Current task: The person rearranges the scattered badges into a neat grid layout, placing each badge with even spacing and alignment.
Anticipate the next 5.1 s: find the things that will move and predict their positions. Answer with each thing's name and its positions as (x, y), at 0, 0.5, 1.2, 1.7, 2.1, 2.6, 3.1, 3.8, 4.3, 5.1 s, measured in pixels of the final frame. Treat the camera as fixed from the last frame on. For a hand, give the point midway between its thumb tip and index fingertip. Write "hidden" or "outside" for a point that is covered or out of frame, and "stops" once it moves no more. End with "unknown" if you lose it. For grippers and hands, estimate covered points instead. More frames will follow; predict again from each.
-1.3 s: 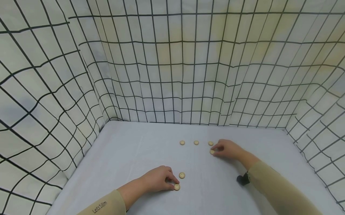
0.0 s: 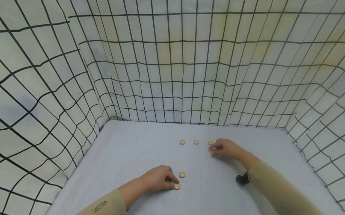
round beige badge: (182, 174) (182, 174) (182, 174) (182, 174) (182, 175) (182, 175) (182, 175) (188, 169) (194, 159) (197, 153)
right hand: (203, 151) (194, 158) (179, 171) (175, 175) (174, 175) (175, 175) (175, 175) (181, 169) (187, 160) (190, 153)

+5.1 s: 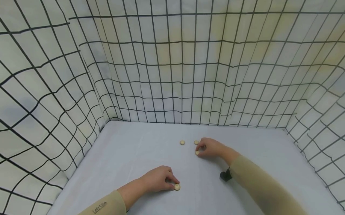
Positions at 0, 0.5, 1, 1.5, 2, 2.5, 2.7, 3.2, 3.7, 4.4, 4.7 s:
right hand: (190, 153) (190, 153) (190, 153) (190, 153) (190, 152) (190, 151) (192, 150) (198, 149) (203, 150) stops

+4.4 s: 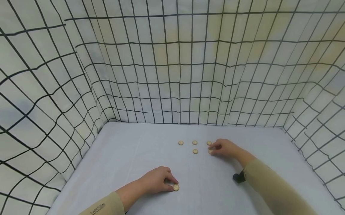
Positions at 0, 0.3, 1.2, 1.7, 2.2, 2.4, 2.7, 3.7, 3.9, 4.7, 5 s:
round beige badge: (176, 188) (176, 188) (176, 188) (177, 188) (176, 184) (175, 181) (174, 175) (176, 156) (176, 154) (179, 151) (179, 151)
left hand: (170, 187) (170, 187) (170, 188) (170, 188) (169, 184) (169, 181) (168, 175) (170, 156) (170, 154) (173, 150) (173, 150)

